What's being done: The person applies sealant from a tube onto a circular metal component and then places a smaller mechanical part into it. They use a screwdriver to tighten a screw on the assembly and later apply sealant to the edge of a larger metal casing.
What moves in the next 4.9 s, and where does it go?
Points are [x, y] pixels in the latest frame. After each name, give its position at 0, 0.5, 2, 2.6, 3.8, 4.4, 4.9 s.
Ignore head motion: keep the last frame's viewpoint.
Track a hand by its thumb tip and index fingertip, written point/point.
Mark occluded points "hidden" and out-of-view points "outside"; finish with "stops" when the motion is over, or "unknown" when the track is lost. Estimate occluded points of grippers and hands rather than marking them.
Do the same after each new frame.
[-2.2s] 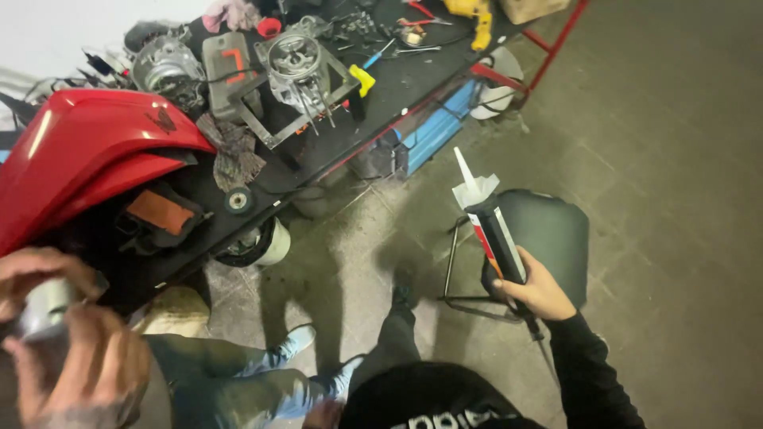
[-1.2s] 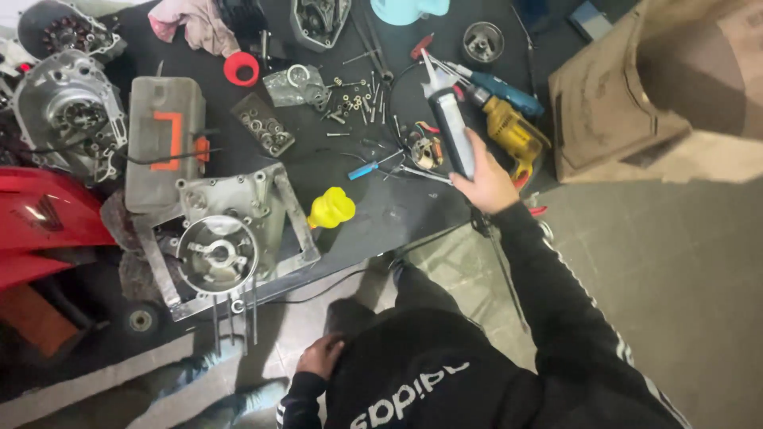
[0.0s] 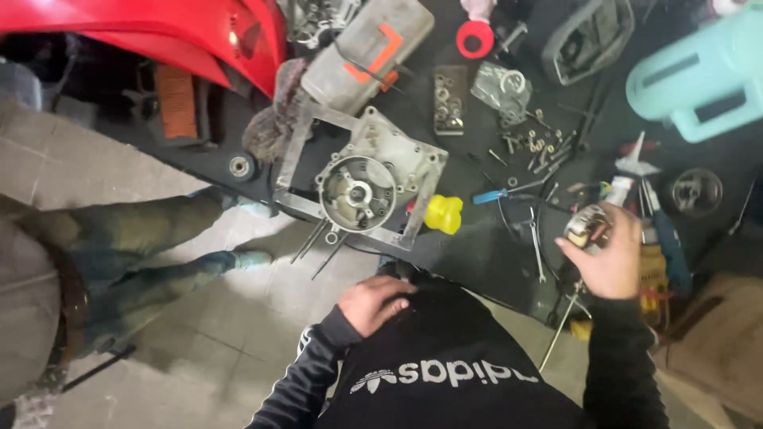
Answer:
caulking gun with black sealant tube: [608, 209] [608, 209] [585, 329] [559, 322] [548, 348] [533, 378] [529, 370]
round stator with copper coils and cable: [588, 228] [521, 235] [496, 245] stops
white tapered nozzle: [638, 148] [638, 148] [586, 191] [555, 211] [556, 259] [549, 293] [546, 298]
clear plastic scrap: [635, 167] [635, 167] [592, 222] [556, 237] [555, 282] [542, 318] [534, 311]
left hand: [407, 305]/[411, 290] [413, 296]/[420, 283] [623, 262]/[649, 266] [569, 253]/[582, 257] [560, 289]/[568, 292] [549, 319]/[558, 320] [550, 292]/[556, 296]
right hand: [559, 242]/[599, 205] [517, 266]/[511, 212] [628, 378]/[587, 318] [557, 371]/[582, 323] [532, 380]/[585, 355] [516, 411]/[556, 382] [516, 411]/[551, 379]

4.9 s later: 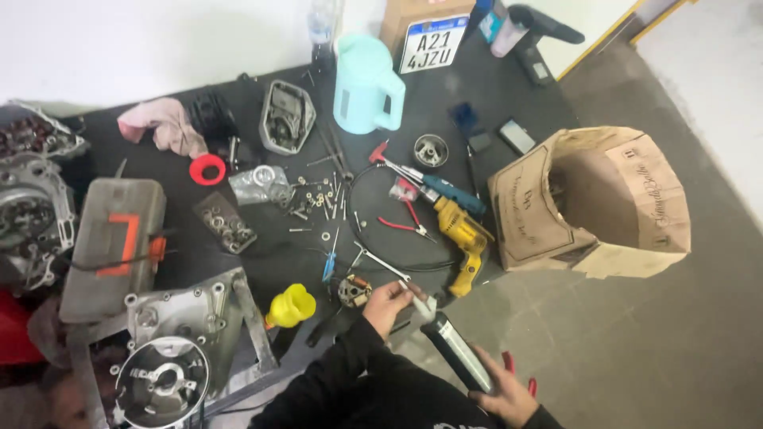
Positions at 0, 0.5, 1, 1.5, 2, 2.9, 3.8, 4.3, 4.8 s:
caulking gun with black sealant tube: [460, 355] [464, 350] [481, 345] [485, 365] [473, 361] [467, 334] [322, 377] [287, 405] [302, 389]
white tapered nozzle: [414, 298] [417, 289] [395, 244] [400, 235] [400, 235] hidden hidden hidden hidden
clear plastic scrap: [426, 310] [428, 304] [454, 293] [463, 319] [466, 309] [392, 237] [382, 243] stops
left hand: [412, 291]/[419, 290] [417, 285]/[419, 283] [389, 240]/[382, 241] [450, 319]/[457, 283] [450, 314]/[456, 301] [400, 231]/[398, 218] [336, 392]/[333, 353] [303, 421]/[294, 377] [311, 401]/[302, 361]
right hand: [475, 397]/[475, 346] [474, 386]/[475, 335] [482, 378]/[491, 334] [483, 396]/[494, 346] [469, 386]/[482, 343] [462, 371]/[480, 324] [413, 314]/[392, 296] [378, 301]/[356, 296] [312, 311]/[276, 312]

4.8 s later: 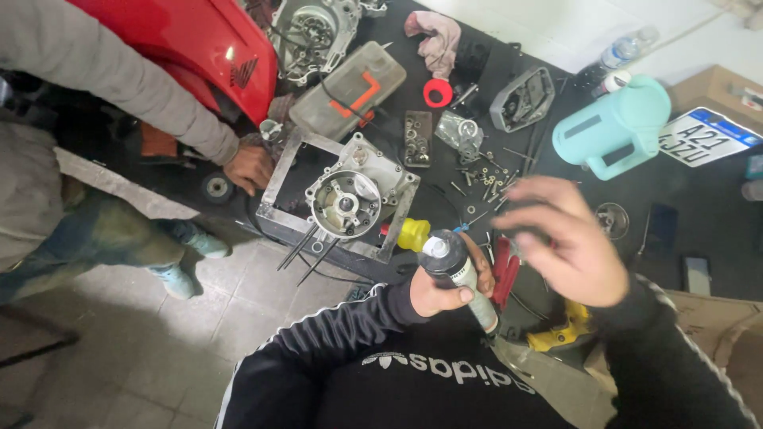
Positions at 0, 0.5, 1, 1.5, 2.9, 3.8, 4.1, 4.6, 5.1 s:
caulking gun with black sealant tube: [465, 284] [457, 283] [425, 306] [407, 305] [403, 297] [421, 302] [419, 292] [426, 293] [434, 302]
left hand: [469, 297]/[478, 267] [467, 298]/[472, 268] [433, 326]/[436, 295] [415, 326]/[420, 290] [413, 321]/[419, 290] [426, 325]/[436, 293] [422, 320]/[435, 289] [428, 311]/[437, 278] [439, 324]/[449, 290]
right hand: [521, 241]/[502, 220] [558, 224]/[562, 220] [399, 194]/[364, 182] [371, 191]/[332, 194] [408, 198]/[377, 178] [503, 288]/[492, 257] [508, 291]/[507, 255] [508, 279]/[492, 260] [438, 252]/[402, 251]

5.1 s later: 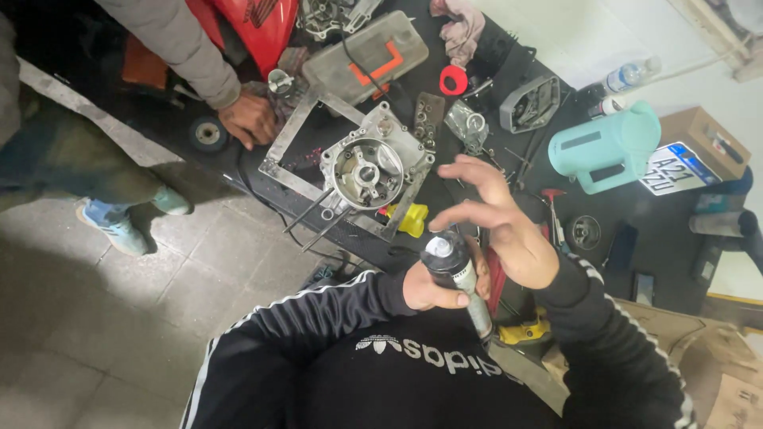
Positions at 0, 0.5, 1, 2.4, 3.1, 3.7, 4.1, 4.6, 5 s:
caulking gun with black sealant tube: [463, 284] [454, 288] [439, 288] [434, 281] [429, 279] stops
left hand: [467, 305]/[478, 274] [458, 309]/[468, 279] [444, 315]/[456, 282] [440, 305]/[451, 272] [435, 305]/[446, 272] [431, 306]/[443, 273] stops
right hand: [513, 229]/[446, 226] [535, 176]/[488, 187] [405, 189]/[369, 186] [405, 189]/[371, 179] [401, 196]/[368, 181] [406, 191]/[370, 184] [407, 194]/[375, 183] [405, 203]/[376, 179] [416, 184]/[392, 159]

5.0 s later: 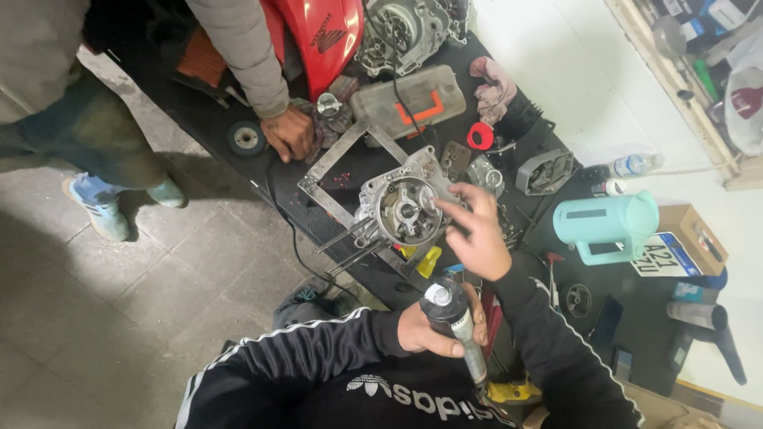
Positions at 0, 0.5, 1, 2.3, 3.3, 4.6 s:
caulking gun with black sealant tube: [459, 327] [460, 327] [456, 325] [440, 325] [439, 327] [444, 322]
left hand: [461, 355]/[476, 322] [460, 356]/[475, 322] [457, 352]/[471, 319] [441, 350]/[458, 316] stops
right hand: [452, 230]/[434, 202] [445, 198]/[429, 172] [440, 208]/[416, 192] [424, 214]/[404, 192] [426, 198]/[389, 199] [439, 204]/[416, 194]

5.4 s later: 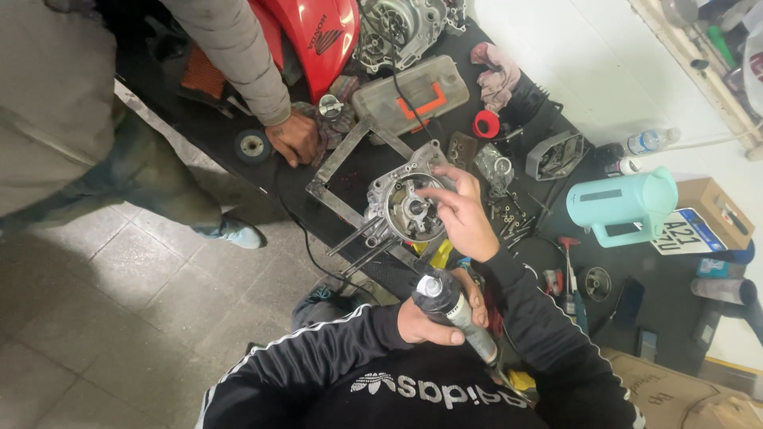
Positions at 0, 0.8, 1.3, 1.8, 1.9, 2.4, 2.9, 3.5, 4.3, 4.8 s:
caulking gun with black sealant tube: [459, 316] [458, 320] [457, 320] [461, 321] [461, 321] [463, 321] [472, 318] [508, 388] [623, 326] [573, 314]
left hand: [462, 341]/[472, 304] [462, 346]/[471, 309] [460, 346]/[471, 308] [464, 345]/[475, 308] [464, 346]/[476, 310] [466, 347]/[478, 312] [471, 344]/[485, 311] [516, 399]/[547, 377] [506, 323]/[525, 295] [478, 322]/[484, 305]
right hand: [442, 210]/[420, 194] [443, 211]/[418, 194] [451, 218]/[430, 201] [447, 241]/[430, 223] [446, 241]/[429, 224] [441, 242]/[426, 225] [511, 336]/[507, 281] [478, 416]/[530, 365] [635, 339]/[630, 287] [592, 325]/[568, 289]

